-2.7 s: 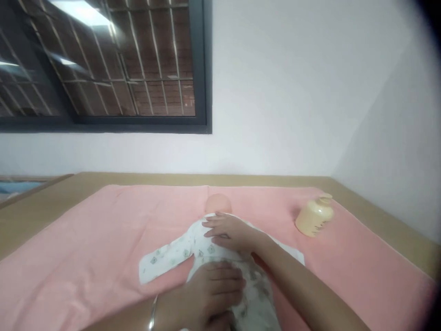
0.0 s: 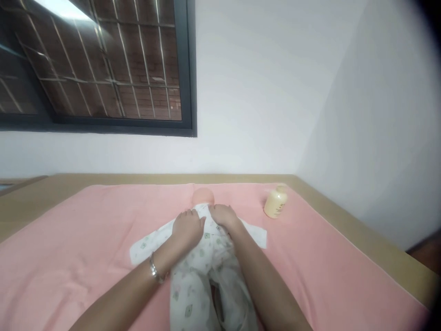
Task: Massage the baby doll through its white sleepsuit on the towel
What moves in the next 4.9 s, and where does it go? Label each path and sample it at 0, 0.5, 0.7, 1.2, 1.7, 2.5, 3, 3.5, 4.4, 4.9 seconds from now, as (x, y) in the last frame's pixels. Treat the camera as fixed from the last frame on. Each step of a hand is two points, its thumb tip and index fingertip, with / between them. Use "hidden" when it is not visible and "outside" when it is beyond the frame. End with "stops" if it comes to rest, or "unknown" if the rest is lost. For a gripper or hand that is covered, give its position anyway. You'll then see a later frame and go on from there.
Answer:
left hand: (203, 215)/(196, 216) (202, 209)/(195, 217) (205, 217)/(196, 217) (203, 212)/(197, 215) (201, 210)/(196, 216) (206, 222)/(197, 219) (201, 216)/(195, 218) (201, 209)/(197, 215) stops

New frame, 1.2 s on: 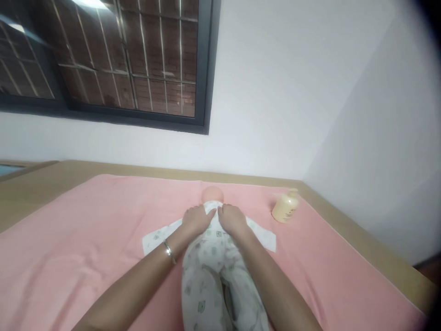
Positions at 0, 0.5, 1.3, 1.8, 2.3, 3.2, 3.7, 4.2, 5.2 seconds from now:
left hand: (215, 209)/(207, 212) (213, 208)/(206, 213) (218, 220)/(208, 216) (213, 213)/(206, 214) (213, 206)/(207, 211) (213, 204)/(208, 212) (213, 204)/(207, 213) (215, 213)/(207, 216) (210, 206)/(203, 217)

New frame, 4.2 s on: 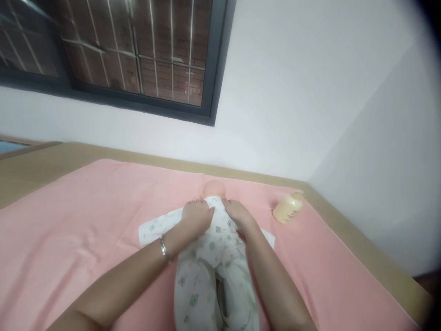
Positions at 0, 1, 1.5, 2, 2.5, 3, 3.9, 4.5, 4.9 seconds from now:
left hand: (214, 207)/(205, 210) (210, 200)/(201, 210) (211, 202)/(205, 207) (212, 205)/(206, 208) (216, 214)/(209, 210) (210, 197)/(205, 206) stops
right hand: (223, 197)/(224, 208) (221, 203)/(222, 209) (219, 206)/(220, 212) (215, 206)/(218, 206) (222, 199)/(224, 207) (216, 199)/(222, 205) (218, 197)/(222, 207) (219, 198)/(223, 206) (219, 202)/(225, 206)

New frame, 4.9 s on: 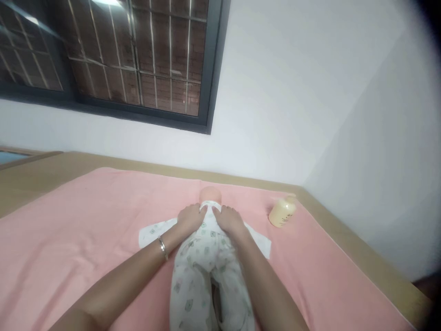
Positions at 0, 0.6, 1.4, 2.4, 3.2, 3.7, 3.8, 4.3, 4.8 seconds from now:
left hand: (206, 206)/(202, 213) (208, 207)/(201, 213) (212, 213)/(204, 212) (210, 211)/(202, 211) (207, 206)/(203, 213) (208, 208)/(204, 214) (214, 220)/(211, 223) (233, 274)/(226, 269) (233, 277)/(226, 271)
right hand: (215, 208)/(222, 211) (215, 212)/(217, 216) (217, 206)/(218, 213) (217, 208)/(219, 213) (218, 205)/(220, 213) (219, 205)/(219, 212) (220, 204)/(218, 209) (200, 227)/(191, 212) (201, 221)/(193, 209)

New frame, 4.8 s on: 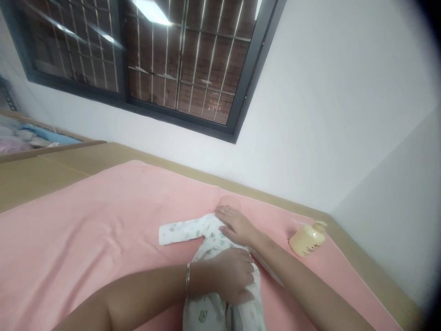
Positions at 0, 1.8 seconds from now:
right hand: (221, 228)/(215, 214) (229, 229)/(225, 214)

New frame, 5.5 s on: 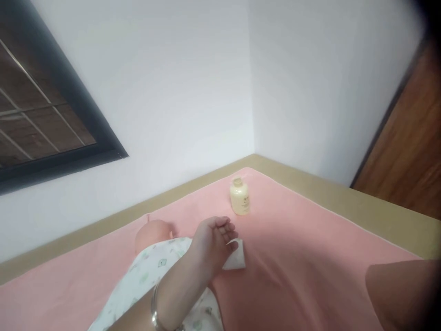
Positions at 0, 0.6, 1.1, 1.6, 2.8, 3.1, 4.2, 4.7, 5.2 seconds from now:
left hand: (231, 221)/(229, 222) (232, 224)/(231, 225) (210, 182)/(217, 178) (212, 182)/(222, 178) (106, 247)/(134, 226) outside/(74, 284) unknown

